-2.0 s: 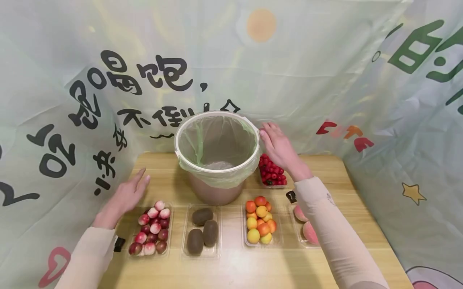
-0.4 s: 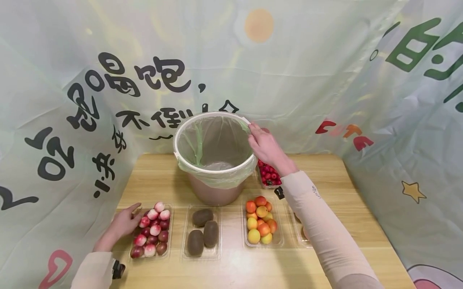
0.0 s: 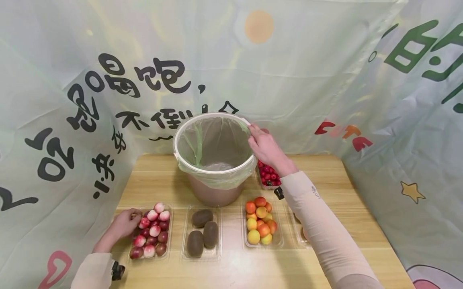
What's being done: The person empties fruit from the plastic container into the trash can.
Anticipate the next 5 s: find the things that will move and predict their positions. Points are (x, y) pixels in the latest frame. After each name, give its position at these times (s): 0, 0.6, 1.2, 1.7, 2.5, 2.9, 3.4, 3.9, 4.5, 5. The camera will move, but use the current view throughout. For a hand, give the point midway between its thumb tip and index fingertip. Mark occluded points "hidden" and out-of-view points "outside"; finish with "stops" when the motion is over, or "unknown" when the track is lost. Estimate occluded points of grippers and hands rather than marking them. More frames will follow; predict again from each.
clear plastic container: (150, 232) (152, 231) (153, 218) (149, 199) (142, 170) (140, 157) (147, 143) (158, 135) (180, 132) (197, 131)
pile of red and white plums: (151, 231) (153, 230) (153, 215) (149, 197) (142, 166) (139, 154) (144, 140) (157, 132) (179, 129) (195, 128)
left hand: (142, 216) (143, 218) (140, 206) (134, 188) (125, 157) (121, 145) (126, 131) (140, 123) (163, 122) (178, 120)

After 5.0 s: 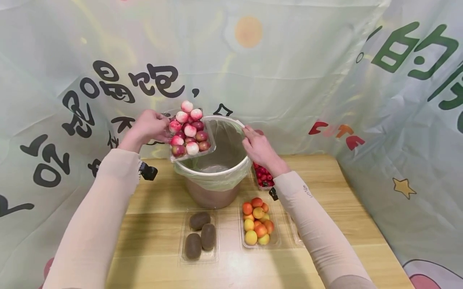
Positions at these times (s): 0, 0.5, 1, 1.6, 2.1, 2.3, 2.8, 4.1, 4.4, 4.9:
clear plastic container: (191, 133) (198, 133) (198, 132) (196, 130) (195, 128) (194, 127) (193, 125) (193, 118) (192, 121) (188, 121)
pile of red and white plums: (189, 130) (196, 130) (197, 132) (198, 129) (197, 128) (198, 131) (198, 138) (206, 168) stops
left hand: (173, 123) (179, 118) (180, 114) (179, 112) (179, 110) (177, 109) (177, 107) (174, 102) (174, 104) (171, 105)

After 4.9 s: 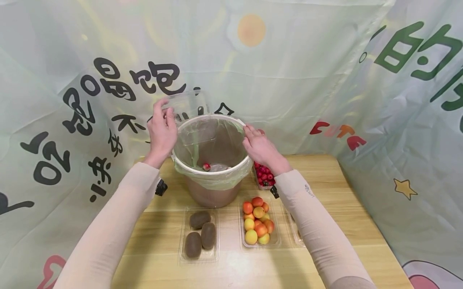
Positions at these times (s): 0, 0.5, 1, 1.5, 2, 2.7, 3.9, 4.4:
clear plastic container: (190, 120) (178, 116) (160, 111) (145, 113) (134, 123) (124, 135) (147, 186) (155, 201)
left hand: (172, 103) (161, 103) (146, 99) (125, 104) (116, 115) (102, 128) (130, 176) (141, 190)

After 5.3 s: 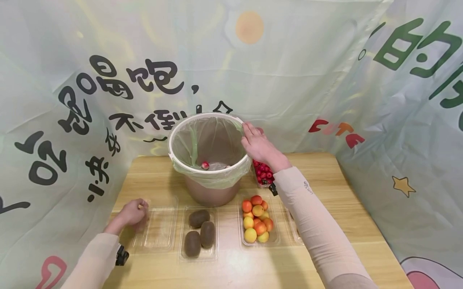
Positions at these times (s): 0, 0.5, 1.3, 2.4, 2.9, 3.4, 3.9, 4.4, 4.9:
left hand: (147, 210) (149, 212) (145, 205) (179, 212) (181, 215) (188, 216) (186, 217) stops

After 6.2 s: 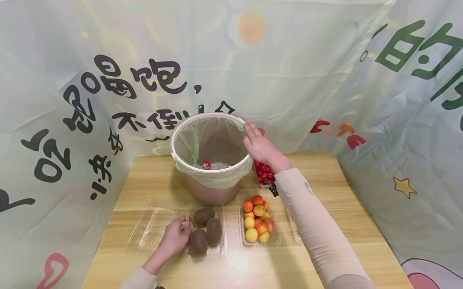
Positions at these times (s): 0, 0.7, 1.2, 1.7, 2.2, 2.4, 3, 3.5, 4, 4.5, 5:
clear plastic container: (205, 232) (208, 227) (209, 221) (206, 212) (204, 198) (204, 190) (206, 171) (203, 154) (206, 144) (206, 134) (201, 129)
three brown kiwis: (205, 230) (209, 225) (210, 219) (207, 212) (206, 197) (204, 190) (206, 171) (202, 155) (204, 143) (205, 136) (201, 129)
left hand: (195, 227) (195, 221) (196, 213) (193, 203) (189, 189) (189, 183) (192, 165) (188, 151) (190, 139) (190, 129) (184, 122)

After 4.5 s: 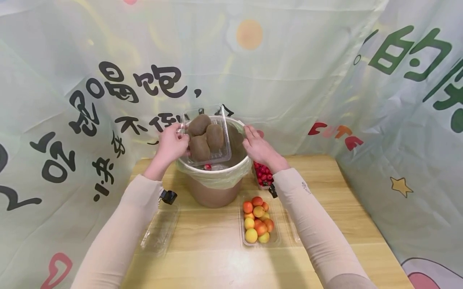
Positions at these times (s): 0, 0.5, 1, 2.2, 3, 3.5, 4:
clear plastic container: (205, 136) (201, 131) (200, 129) (198, 127) stops
three brown kiwis: (205, 137) (201, 131) (200, 128) (201, 140) (200, 137) hidden hidden
left hand: (190, 131) (185, 124) (183, 123) (181, 122) stops

